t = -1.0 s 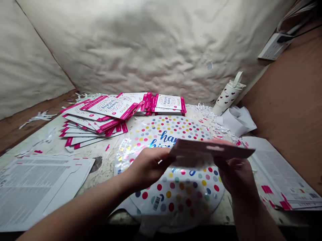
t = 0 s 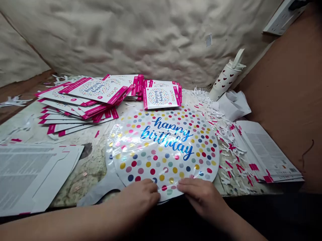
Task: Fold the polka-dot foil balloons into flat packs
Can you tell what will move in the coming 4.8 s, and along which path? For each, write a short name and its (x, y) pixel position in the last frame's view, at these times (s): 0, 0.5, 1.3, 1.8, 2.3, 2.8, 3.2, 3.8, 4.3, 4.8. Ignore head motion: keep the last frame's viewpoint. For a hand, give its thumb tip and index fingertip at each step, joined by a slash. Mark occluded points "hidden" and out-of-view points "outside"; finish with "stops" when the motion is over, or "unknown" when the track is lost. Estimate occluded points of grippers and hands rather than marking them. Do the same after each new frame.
pink and white birthday balloon pack: (161, 98) (161, 98) (160, 128) (162, 139) (147, 134) (93, 95) (113, 106) (113, 106) (165, 135) (166, 142)
pink and white birthday balloon pack: (164, 85) (164, 85) (164, 100) (163, 121) (150, 113) (91, 89) (115, 100) (149, 116) (171, 135) (162, 137)
polka-dot foil birthday balloon: (166, 144) (166, 152) (160, 146) (160, 146) (160, 146) (160, 146) (167, 145) (164, 139) stops
left hand: (154, 208)/(156, 208) (161, 188)/(155, 196) (153, 143)/(161, 137) (153, 141)/(162, 137) (141, 122)/(148, 115) (108, 114)/(118, 100) (153, 204)/(152, 208) (139, 120)/(151, 118) (158, 157)/(162, 138) (139, 144)/(136, 122)
right hand: (188, 192)/(176, 190) (181, 197)/(180, 193) (179, 102)/(180, 101) (183, 118)/(184, 116) (181, 117)/(179, 120) (176, 207)/(165, 176) (184, 196)/(174, 200) (180, 208)/(174, 195) (193, 136)/(190, 130) (176, 149)/(176, 138)

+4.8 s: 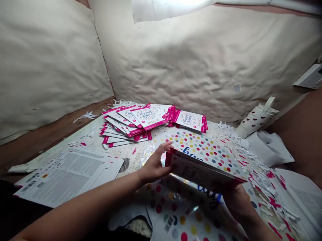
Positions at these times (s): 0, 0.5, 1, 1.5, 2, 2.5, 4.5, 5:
pink and white birthday balloon pack: (202, 174) (180, 145) (152, 118) (151, 118) (149, 116) hidden hidden hidden
pink and white birthday balloon pack: (204, 169) (179, 141) (150, 114) (149, 115) (148, 112) (148, 107) (152, 109) (152, 109)
pile of pink and white packs: (128, 125) (128, 125) (128, 128) (131, 127) (130, 121) (132, 116) (135, 121) (135, 121)
white printed packaging envelope: hidden hidden hidden hidden hidden hidden outside (96, 166)
left hand: (176, 169)/(175, 148) (145, 134)/(144, 125) (117, 108)/(115, 107) (125, 145)/(126, 122) (135, 137)/(140, 121) (151, 130)/(152, 113) outside (44, 174)/(45, 170)
right hand: (209, 185)/(208, 171) (192, 153)/(190, 151) (158, 121)/(158, 119) (158, 121)/(163, 116) (155, 115)/(156, 115) (160, 115)/(162, 111) unknown

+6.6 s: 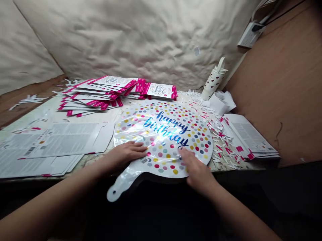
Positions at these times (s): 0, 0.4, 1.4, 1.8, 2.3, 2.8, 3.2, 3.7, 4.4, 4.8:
polka-dot foil birthday balloon: (165, 135) (165, 137) (161, 120) (163, 122) (157, 123) (143, 123) (143, 121) (155, 132) (160, 136) (159, 133)
left hand: (139, 158)/(150, 155) (135, 161)/(148, 158) (146, 145)/(146, 131) (148, 143)/(147, 129) (175, 144)/(167, 129) (140, 149)/(143, 149) (127, 131)/(127, 135) (127, 127)/(129, 124) (153, 130)/(156, 123) (159, 142)/(160, 131)
right hand: (195, 170)/(182, 152) (208, 151)/(198, 141) (189, 110)/(196, 109) (196, 131)/(201, 124) (185, 107)/(191, 99) (142, 134)/(133, 125) (137, 129)/(133, 129) (174, 135)/(166, 134) (182, 137)/(182, 144) (178, 129)/(180, 133)

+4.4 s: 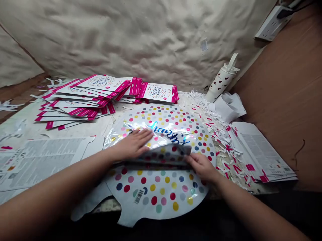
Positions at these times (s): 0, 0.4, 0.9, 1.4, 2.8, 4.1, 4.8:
white printed packaging envelope: (48, 161) (48, 161) (48, 161) (48, 161) (48, 161) (62, 155) (145, 177)
polka-dot foil birthday balloon: (158, 149) (156, 145) (158, 146) (168, 171) (161, 145) (183, 137) (185, 145)
left hand: (150, 146)/(154, 135) (157, 167)/(159, 149) (157, 172)/(160, 153) (153, 178)/(172, 171) (159, 163)/(160, 137) (84, 132)/(81, 123) (163, 151)/(166, 151)
right hand: (185, 157)/(185, 165) (179, 144)/(182, 149) (174, 167)/(167, 163) (184, 172)/(184, 156) (163, 152)/(162, 137) (186, 139)/(185, 135) (187, 147)/(188, 145)

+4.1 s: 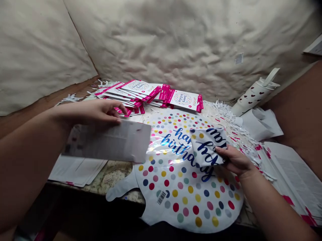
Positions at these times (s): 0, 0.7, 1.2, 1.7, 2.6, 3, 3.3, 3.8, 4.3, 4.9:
white printed packaging envelope: (108, 141) (169, 176) (167, 176) (189, 156) (200, 149) (198, 187) (199, 189) (205, 186) (206, 187) (208, 157)
polka-dot foil birthday balloon: (209, 146) (209, 154) (205, 159) (203, 137) hidden hidden hidden hidden hidden hidden
left hand: (127, 126)/(124, 118) (188, 156)/(190, 157) (190, 159)/(189, 159) (188, 143)/(193, 140) (190, 150)/(188, 138) (184, 163)/(181, 170) (188, 167)/(184, 175) (190, 169)/(188, 174) (198, 177)/(193, 192) (186, 164)/(178, 141)
right hand: (213, 149)/(211, 145) (212, 157)/(212, 155) (204, 150)/(207, 153) (208, 161)/(205, 149) (222, 147)/(217, 136) (193, 160)/(188, 161) (194, 160)/(190, 163) (226, 155)/(219, 155) (200, 177)/(198, 182) (207, 172)/(196, 154)

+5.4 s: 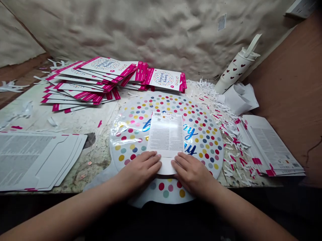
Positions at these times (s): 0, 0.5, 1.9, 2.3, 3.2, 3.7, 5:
white printed packaging envelope: (167, 139) (168, 133) (178, 129) (182, 124) (166, 79) stops
polka-dot foil birthday balloon: (186, 142) (186, 142) (186, 142) (186, 142) (169, 138) (169, 140) (169, 134)
left hand: (156, 171)/(163, 169) (152, 147)/(158, 146) (167, 151)/(168, 154) (127, 118)/(134, 108) (163, 188)/(159, 192) (171, 175)/(169, 180) (132, 121)/(130, 129)
right hand: (175, 172)/(170, 164) (178, 159)/(165, 149) (191, 152)/(191, 129) (210, 125)/(211, 107) (194, 187)/(193, 185) (195, 181)/(184, 168) (217, 130)/(217, 136)

